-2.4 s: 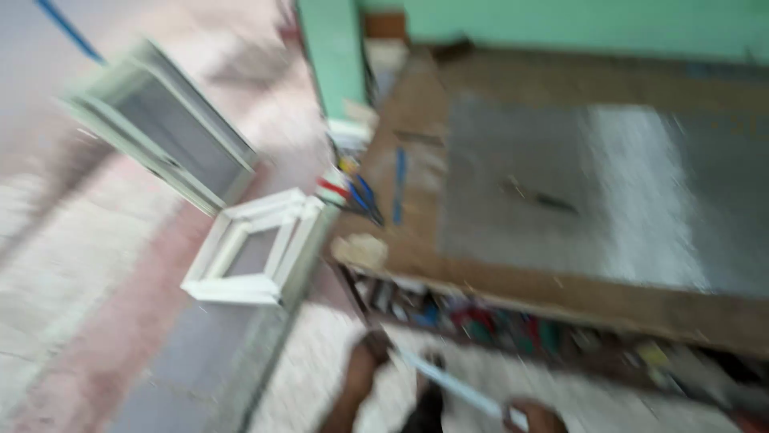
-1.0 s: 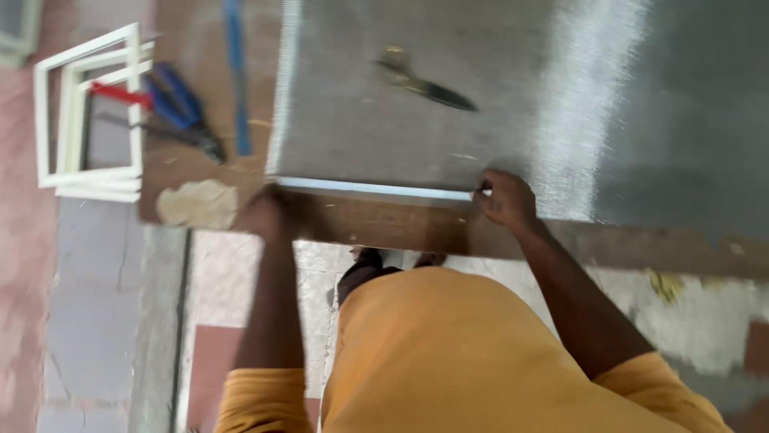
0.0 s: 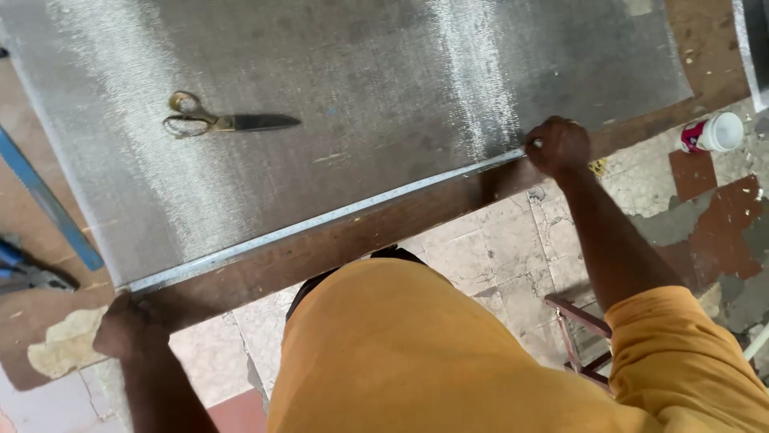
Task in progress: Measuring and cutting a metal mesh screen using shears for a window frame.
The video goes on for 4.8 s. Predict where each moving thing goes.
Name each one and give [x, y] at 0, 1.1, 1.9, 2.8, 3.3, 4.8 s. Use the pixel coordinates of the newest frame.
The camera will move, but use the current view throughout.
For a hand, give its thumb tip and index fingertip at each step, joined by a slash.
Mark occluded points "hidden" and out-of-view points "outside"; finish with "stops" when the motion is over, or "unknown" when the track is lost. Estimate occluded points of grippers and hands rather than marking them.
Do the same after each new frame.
blue tape measure: [531, 147] [516, 153] [514, 155] [513, 155] [509, 154] [502, 155]
left hand: [140, 301]/[127, 294] [133, 284]/[138, 282] [120, 281]/[125, 277] [121, 272]/[124, 273] [118, 276]/[121, 276] [93, 277]/[96, 274]
right hand: [525, 144]/[529, 141] [505, 165]/[517, 157] [503, 167]/[516, 159] [502, 164]/[513, 157] [498, 165]/[513, 156] [495, 163]/[509, 153]

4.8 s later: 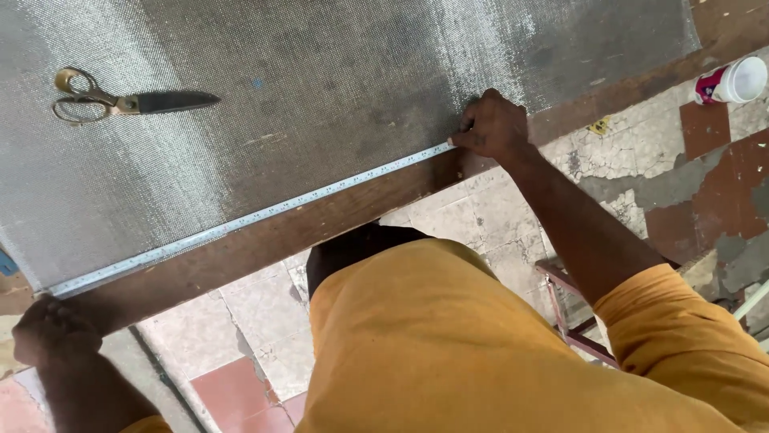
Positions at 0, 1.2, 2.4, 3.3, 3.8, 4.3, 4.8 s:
blue tape measure: [461, 135] [476, 142] [468, 142] [498, 179] [590, 108] outside outside
brass-handled shears: [127, 105] [385, 18] [498, 18] [498, 18] [498, 18] [488, 8] [472, 43]
left hand: [39, 296]/[43, 293] [353, 32]/[340, 1] [447, 150]/[436, 154] [445, 153]/[435, 156] [425, 145]/[415, 147] [414, 150]/[402, 149] [417, 153]/[408, 157]
right hand: [453, 146]/[468, 133] [459, 154]/[476, 141] [457, 150]/[470, 138] [463, 189]/[471, 168] [580, 97]/[574, 102] [505, 43]/[489, 7] [478, 64]/[480, 54]

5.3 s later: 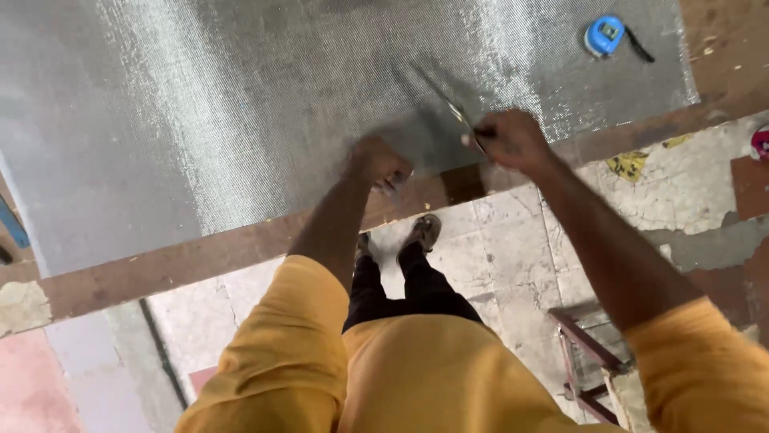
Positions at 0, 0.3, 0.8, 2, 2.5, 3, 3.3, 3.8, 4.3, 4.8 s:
brass-handled shears: [458, 112] [455, 230] [448, 232] [446, 227] [445, 226] [444, 221] [441, 228] [432, 210] [430, 201] [430, 202]
metal mesh sheet: [336, 90] [336, 90] [336, 90] [336, 90] [336, 90] [336, 90] [336, 90] [331, 111] [326, 113] [324, 113]
left hand: [409, 173]/[401, 177] [409, 170]/[401, 176] [413, 168]/[405, 173] [423, 162]/[413, 167] [423, 163]/[414, 166] [428, 165]/[418, 167] [432, 187]/[426, 186] [420, 180]/[420, 181] [424, 182]/[428, 189] [423, 181]/[425, 189]
right hand: [475, 143]/[478, 139] [476, 241]/[460, 253] [471, 244]/[450, 257] [454, 247]/[454, 266] [450, 249]/[453, 265] [451, 239]/[457, 261] [447, 249]/[452, 266] [443, 238]/[446, 257] [442, 226]/[445, 247] [439, 230]/[446, 250]

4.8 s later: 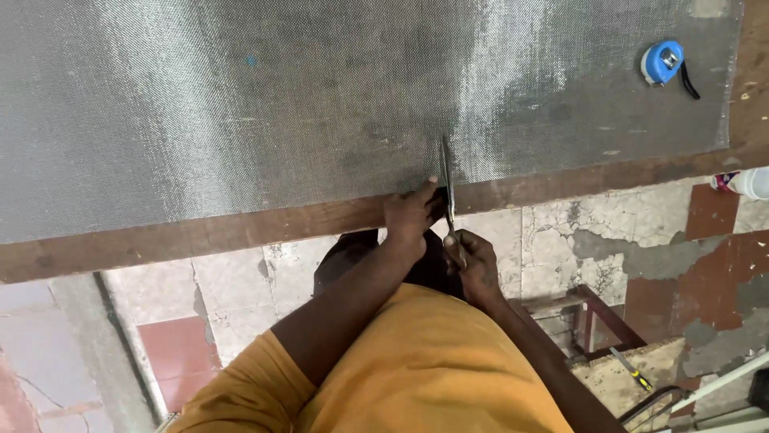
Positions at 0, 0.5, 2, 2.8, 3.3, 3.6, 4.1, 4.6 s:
brass-handled shears: [451, 209] [450, 182] [449, 141] [451, 131] [452, 94] [454, 94] [453, 56] [453, 38]
metal mesh sheet: [354, 94] [351, 86] [352, 57] [352, 54] [352, 44] [344, 37] [337, 19] outside
left hand: [437, 182]/[436, 189] [434, 186]/[434, 199] [432, 184]/[442, 193] [435, 189]/[440, 189] [437, 196]/[437, 193] stops
right hand: [446, 236]/[448, 256] [450, 206]/[447, 225] [458, 160]/[442, 176] [449, 156]/[450, 180] [456, 116]/[441, 134] [445, 117]/[445, 141] [453, 75]/[452, 104] [443, 62]/[442, 82]

